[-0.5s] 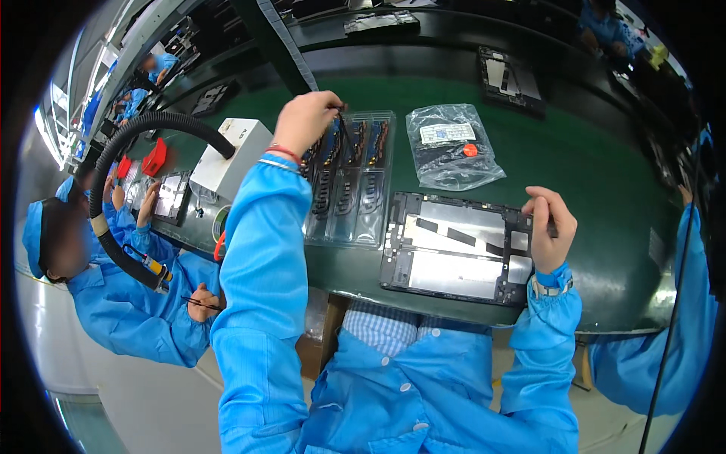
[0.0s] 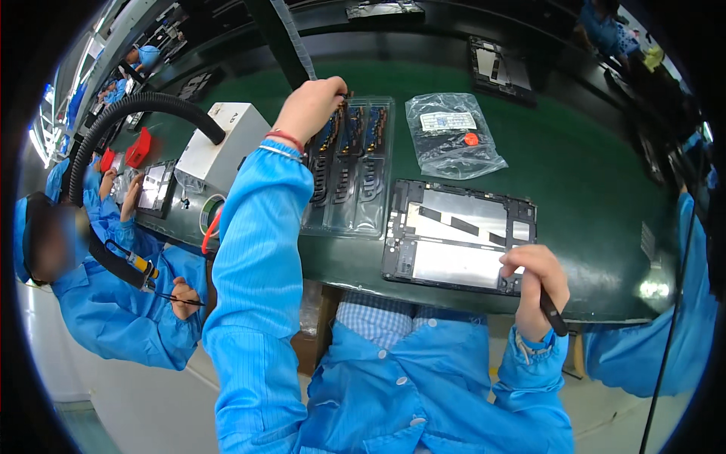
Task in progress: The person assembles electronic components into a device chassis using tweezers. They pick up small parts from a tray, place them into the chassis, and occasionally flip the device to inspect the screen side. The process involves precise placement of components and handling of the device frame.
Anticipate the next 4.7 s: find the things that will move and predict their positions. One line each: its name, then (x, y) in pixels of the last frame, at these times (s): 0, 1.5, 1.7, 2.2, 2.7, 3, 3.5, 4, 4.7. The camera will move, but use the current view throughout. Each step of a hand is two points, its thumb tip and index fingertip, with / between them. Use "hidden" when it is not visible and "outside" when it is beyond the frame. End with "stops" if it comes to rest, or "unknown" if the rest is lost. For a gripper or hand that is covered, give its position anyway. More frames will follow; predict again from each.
black tweezers: (549, 308) (452, 288) (421, 295) (411, 307) (405, 325) (420, 320) (417, 332) (433, 317) (480, 307)
thin black flex cable with small circuit board: (344, 111) (427, 272) (403, 268) (401, 271) (371, 279) (383, 277) (380, 292) (399, 287) (431, 279)
left hand: (338, 100)/(341, 92) (410, 280)/(415, 264) (394, 282)/(400, 264) (385, 285)/(390, 272) (243, 290)/(241, 285) (261, 318)/(260, 317) (353, 281)/(347, 252) (380, 293)/(385, 277) (357, 196)/(359, 191)
right hand: (524, 267)/(510, 258) (422, 287)/(427, 269) (404, 287)/(407, 269) (396, 297)/(397, 277) (380, 321)/(377, 302) (388, 315)/(384, 297) (385, 325)/(381, 311) (388, 303)/(389, 283) (444, 287)/(446, 277)

